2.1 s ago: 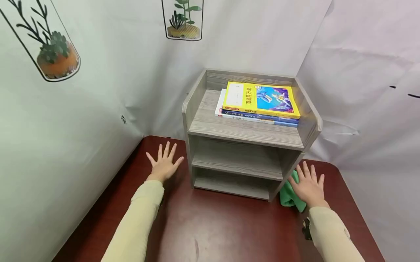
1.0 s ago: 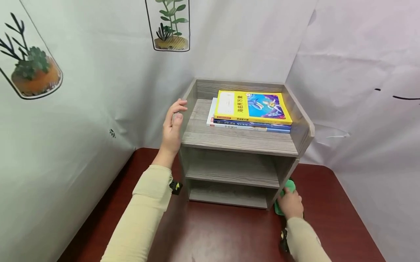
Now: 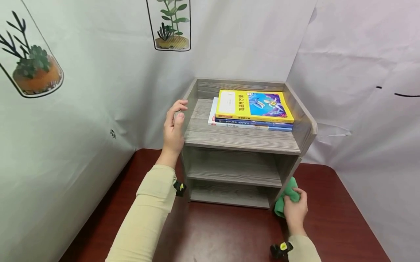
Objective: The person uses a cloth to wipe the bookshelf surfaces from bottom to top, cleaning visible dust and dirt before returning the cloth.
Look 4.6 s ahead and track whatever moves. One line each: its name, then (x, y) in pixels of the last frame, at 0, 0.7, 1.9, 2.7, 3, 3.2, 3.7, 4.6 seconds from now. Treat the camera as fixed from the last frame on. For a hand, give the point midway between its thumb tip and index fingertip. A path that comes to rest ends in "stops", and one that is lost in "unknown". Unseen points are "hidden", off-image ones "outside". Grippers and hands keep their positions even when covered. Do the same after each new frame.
green cleaning cloth: (287, 196) (289, 201) (265, 209) (269, 198) (268, 199) (268, 199) (266, 200) (263, 203)
right hand: (292, 195) (295, 208) (272, 212) (274, 196) (274, 197) (273, 198) (273, 198) (269, 205)

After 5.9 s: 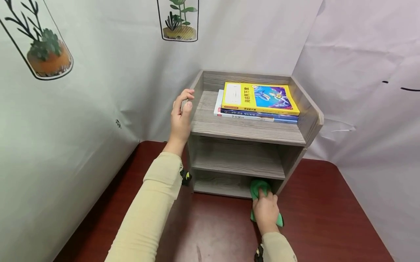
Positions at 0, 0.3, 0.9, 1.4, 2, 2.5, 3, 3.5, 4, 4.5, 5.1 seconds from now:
green cleaning cloth: (262, 196) (260, 196) (260, 196) (257, 196) (255, 195) (250, 193) (243, 191) (241, 191) stops
right hand: (257, 196) (254, 196) (253, 196) (249, 197) (248, 196) (242, 195) (236, 194) (234, 193) (233, 194) stops

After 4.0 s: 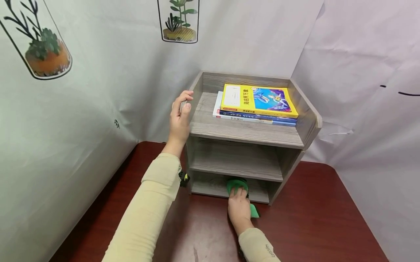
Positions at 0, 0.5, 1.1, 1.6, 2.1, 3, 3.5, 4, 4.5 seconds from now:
green cleaning cloth: (239, 192) (237, 192) (236, 191) (230, 191) (225, 190) (213, 188) (205, 186) (200, 188) (195, 191)
right hand: (231, 195) (229, 195) (229, 194) (223, 193) (217, 192) (204, 192) (194, 191) stops

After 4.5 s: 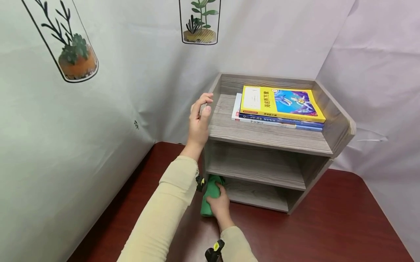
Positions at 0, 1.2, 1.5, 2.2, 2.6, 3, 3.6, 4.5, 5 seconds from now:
green cleaning cloth: (211, 194) (208, 190) (207, 190) (211, 195) (209, 195) (208, 191) (211, 196) (281, 209) (315, 172)
right hand: (209, 193) (208, 183) (206, 183) (208, 193) (208, 190) (207, 183) (208, 194) (280, 204) (309, 174)

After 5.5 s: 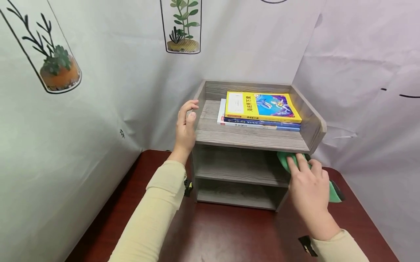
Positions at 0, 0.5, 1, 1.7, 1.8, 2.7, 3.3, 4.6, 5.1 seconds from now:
green cleaning cloth: (299, 169) (295, 171) (291, 176) (286, 182) (285, 182) (277, 180) (271, 179) (253, 177) (247, 175)
right hand: (293, 166) (290, 173) (286, 179) (281, 182) (280, 182) (269, 181) (261, 181) (243, 180) (237, 179)

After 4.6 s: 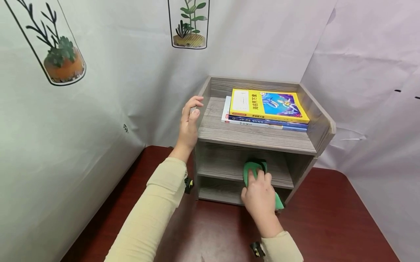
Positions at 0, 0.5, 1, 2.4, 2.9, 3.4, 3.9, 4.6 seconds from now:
green cleaning cloth: (257, 177) (250, 175) (241, 174) (208, 170) (203, 173) (201, 165) (201, 165) (219, 174)
right hand: (246, 179) (239, 179) (231, 178) (199, 174) (198, 170) (199, 159) (197, 159) (212, 175)

